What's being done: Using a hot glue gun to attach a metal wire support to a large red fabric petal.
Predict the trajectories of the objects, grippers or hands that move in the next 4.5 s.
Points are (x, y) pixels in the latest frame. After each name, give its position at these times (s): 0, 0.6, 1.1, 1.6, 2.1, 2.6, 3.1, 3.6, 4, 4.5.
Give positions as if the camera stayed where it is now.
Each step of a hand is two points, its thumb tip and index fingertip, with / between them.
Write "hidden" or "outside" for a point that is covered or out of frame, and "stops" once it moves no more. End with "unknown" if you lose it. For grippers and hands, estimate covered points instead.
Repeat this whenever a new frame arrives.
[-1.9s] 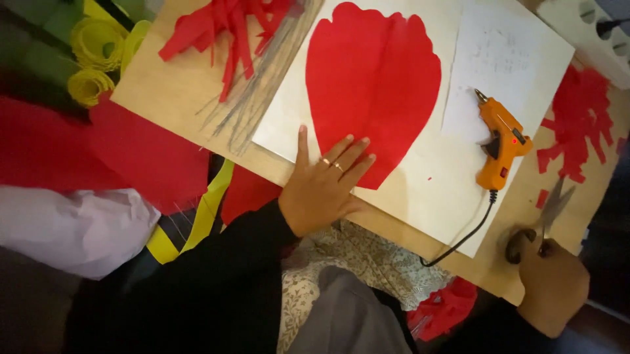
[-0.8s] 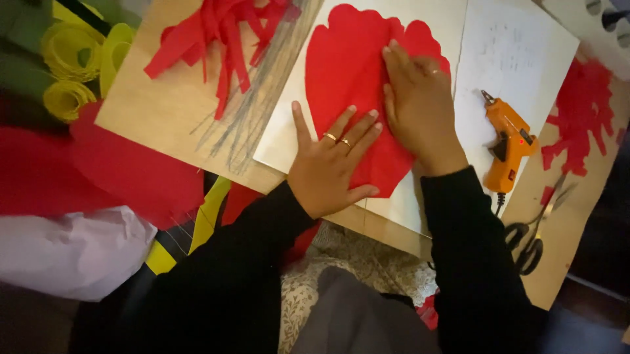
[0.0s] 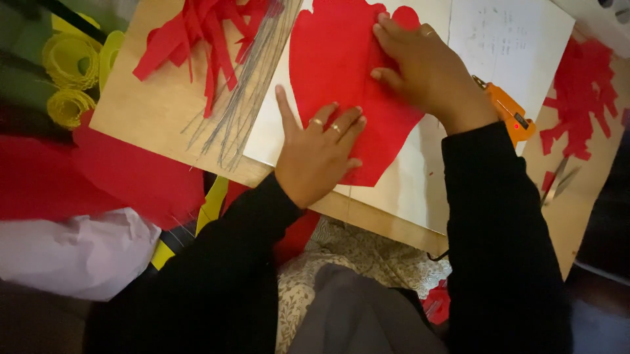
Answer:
thin metal wire: hidden hidden hidden hidden hidden (247, 46) (244, 63) (221, 56) (212, 48) (218, 49)
left hand: (367, 168)/(365, 116) (359, 168)/(362, 123) (361, 173)/(364, 108) (370, 185)/(365, 114) (235, 104)/(230, 108) (240, 111)/(232, 110) (229, 118)/(222, 120) (190, 138)/(195, 132) (200, 117)/(200, 123) (203, 102)/(203, 100)
right hand: (376, 73)/(375, 23) (372, 84)/(378, 20) (373, 73)/(385, 24) (360, 63)/(378, 13) (514, 223)/(507, 222) (524, 242)/(517, 245) (500, 240)/(497, 241) (488, 240)/(484, 240) (470, 242)/(464, 239) (462, 240)/(457, 234)

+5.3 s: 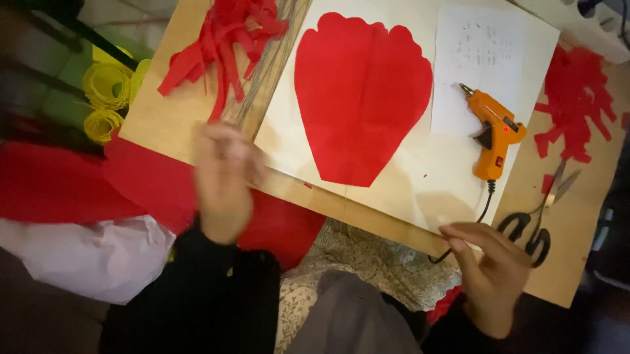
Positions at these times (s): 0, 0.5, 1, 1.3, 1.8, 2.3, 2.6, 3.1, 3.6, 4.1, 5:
thin metal wire: (350, 107) (428, 129) (405, 123) (437, 137) (469, 144) (458, 153) (452, 154) (442, 166) (357, 125) (372, 128) (396, 134)
left hand: (238, 144)/(244, 142) (365, 218)/(372, 220) (368, 215)/(369, 236) (368, 248)/(356, 264) (363, 239)/(378, 243) (364, 220)/(374, 229) (363, 228)/(374, 240) (367, 236)/(376, 248) (341, 218)/(353, 228) (361, 217)/(364, 224) (390, 105)/(396, 75)
right hand: (448, 233)/(441, 227) (380, 199)/(375, 200) (377, 192)/(377, 196) (412, 174)/(412, 178) (448, 158)/(451, 160) (439, 164)/(442, 164) (427, 168)/(433, 167) (448, 155)/(454, 149) (428, 178)/(428, 171) (393, 195)/(391, 191) (391, 182)/(393, 165)

